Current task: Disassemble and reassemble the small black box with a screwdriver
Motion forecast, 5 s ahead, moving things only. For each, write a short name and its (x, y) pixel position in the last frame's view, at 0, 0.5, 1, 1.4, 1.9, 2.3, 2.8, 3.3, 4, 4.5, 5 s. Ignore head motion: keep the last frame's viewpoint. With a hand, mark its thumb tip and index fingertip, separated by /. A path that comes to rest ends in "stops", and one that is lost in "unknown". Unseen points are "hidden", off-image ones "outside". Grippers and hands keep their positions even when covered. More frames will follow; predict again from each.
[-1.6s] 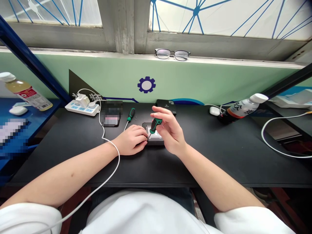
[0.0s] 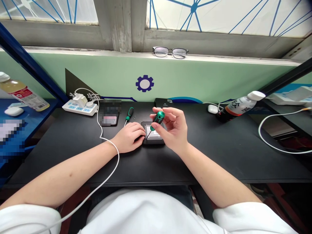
green and black screwdriver: (156, 122) (161, 119) (175, 110) (170, 114) (167, 117) (175, 122) stops
green and black screwdriver: (128, 117) (128, 117) (131, 113) (132, 109) (122, 111) (120, 111) (123, 111) (123, 111) (123, 111) (119, 112) (120, 112)
black box shell: (153, 138) (153, 138) (153, 138) (153, 138) (153, 138) (152, 137) (147, 136) stops
left hand: (143, 136)/(145, 137) (142, 129)/(143, 131) (131, 121)/(131, 114) (131, 115)/(131, 105) (129, 110)/(123, 110) (123, 107)/(122, 107) (129, 110)/(124, 109) (129, 110)/(123, 109) (131, 110)/(125, 111) (125, 107)/(122, 112) (127, 107)/(123, 111)
right hand: (153, 126)/(163, 113) (159, 123)/(172, 110) (171, 107)/(180, 99) (170, 112)/(169, 108) (164, 117)/(161, 114) (153, 148)/(146, 123) (146, 145)/(142, 122) (146, 145)/(141, 123) (146, 149)/(140, 122) stops

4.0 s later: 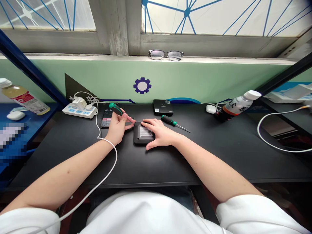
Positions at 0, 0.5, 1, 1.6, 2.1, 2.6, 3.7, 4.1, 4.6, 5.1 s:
left hand: (128, 112)/(123, 113) (123, 109)/(120, 114) (124, 110)/(121, 113) (123, 110)/(122, 116) (124, 110)/(122, 116) (126, 111)/(123, 118) stops
right hand: (144, 150)/(139, 124) (145, 149)/(139, 124) (144, 149)/(139, 124) (149, 145)/(141, 122) (149, 145)/(141, 122) (151, 145)/(141, 122) (150, 145)/(140, 123) (150, 145)/(140, 123) stops

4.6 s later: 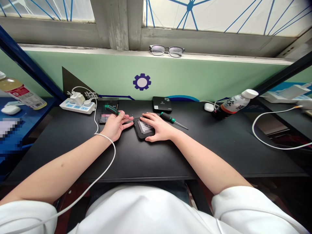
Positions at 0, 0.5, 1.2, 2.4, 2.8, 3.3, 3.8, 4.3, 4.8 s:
left hand: (126, 109)/(123, 114) (126, 110)/(124, 115) (126, 110)/(123, 115) (120, 110)/(123, 116) (123, 109)/(124, 116) (121, 109)/(123, 115) (122, 110)/(124, 116) (123, 112)/(125, 117) (126, 111)/(128, 119)

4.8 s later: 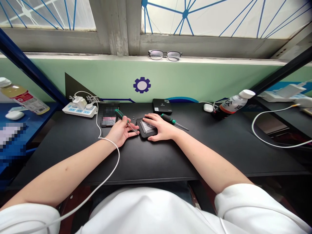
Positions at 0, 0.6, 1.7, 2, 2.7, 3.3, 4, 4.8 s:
green and black screwdriver: (123, 118) (121, 116) (122, 117) (122, 117) (127, 126) (127, 123) (124, 116) (124, 116)
black box cover with label and metal plate: (148, 127) (147, 127) (146, 127) (146, 127) (150, 129) (151, 130) (148, 135) (148, 135)
left hand: (127, 114)/(130, 121) (125, 110)/(128, 118) (128, 113)/(129, 120) (127, 112)/(129, 120) (132, 128)/(123, 133) (128, 128)/(124, 134) (144, 151)/(141, 116) (146, 149)/(144, 117)
right hand: (149, 139)/(141, 120) (148, 139)/(141, 120) (147, 139)/(141, 119) (147, 140)/(141, 119) (148, 142)/(142, 118) (149, 142)/(140, 124) (148, 152)/(141, 126) (147, 148)/(143, 127)

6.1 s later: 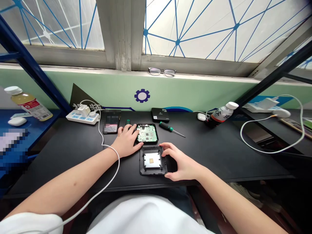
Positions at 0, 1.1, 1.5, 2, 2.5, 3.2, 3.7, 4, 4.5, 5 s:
green and black screwdriver: (169, 129) (169, 129) (168, 127) (166, 126) (179, 126) hidden hidden hidden (178, 123) (161, 121)
black box cover with label and metal plate: (153, 161) (147, 155) (147, 155) (147, 155) (147, 155) (147, 155) (147, 155) (147, 155) (146, 154) (147, 149)
black box shell: (147, 136) (143, 135) (144, 135) (146, 130) (149, 130) (149, 129) (147, 126) (144, 124) (140, 124) (140, 124)
green circuit board: (147, 134) (139, 133) (140, 131) (148, 127) (150, 128) (169, 124) (168, 128) (164, 129) (167, 133) (167, 133)
left hand: (142, 142)/(140, 133) (139, 139)/(138, 123) (136, 133)/(139, 129) (136, 132)/(138, 135) (136, 133)/(138, 136) (141, 137)/(139, 135) (139, 135)/(136, 133) (137, 132)/(135, 125) (138, 163)/(139, 150) (141, 157)/(138, 146)
right hand: (167, 176)/(163, 158) (142, 134)/(141, 134) (140, 132)/(141, 132) (165, 128)/(164, 124) (176, 126)/(175, 121) (168, 121)/(170, 117) (168, 125)/(168, 123) (166, 125)/(166, 125) (172, 124)/(175, 121) (159, 119)/(160, 109)

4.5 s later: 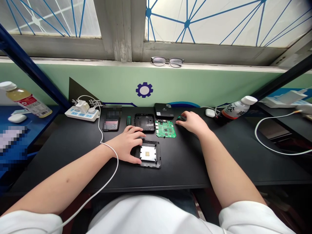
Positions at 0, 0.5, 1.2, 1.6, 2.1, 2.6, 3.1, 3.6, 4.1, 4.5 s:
green and black screwdriver: (183, 120) (165, 119) (146, 126) (146, 126) (145, 126) (145, 130) (149, 129) (148, 129) (150, 128) (154, 129)
black box cover with label and metal plate: (148, 154) (149, 148) stops
left hand: (139, 162)/(140, 149) (143, 156)/(140, 144) (143, 154)/(140, 143) (143, 154)/(140, 143) (143, 155)/(140, 144) (142, 147)/(141, 143) (141, 145)/(141, 143) (139, 145)/(142, 143) stops
right hand: (177, 121)/(180, 117) (163, 117)/(164, 105) (143, 127)/(143, 115) (143, 127)/(143, 116) (143, 127)/(142, 116) (150, 127)/(142, 122) (147, 131)/(151, 121) (153, 128)/(151, 123) (160, 124)/(150, 121) (151, 130)/(157, 121)

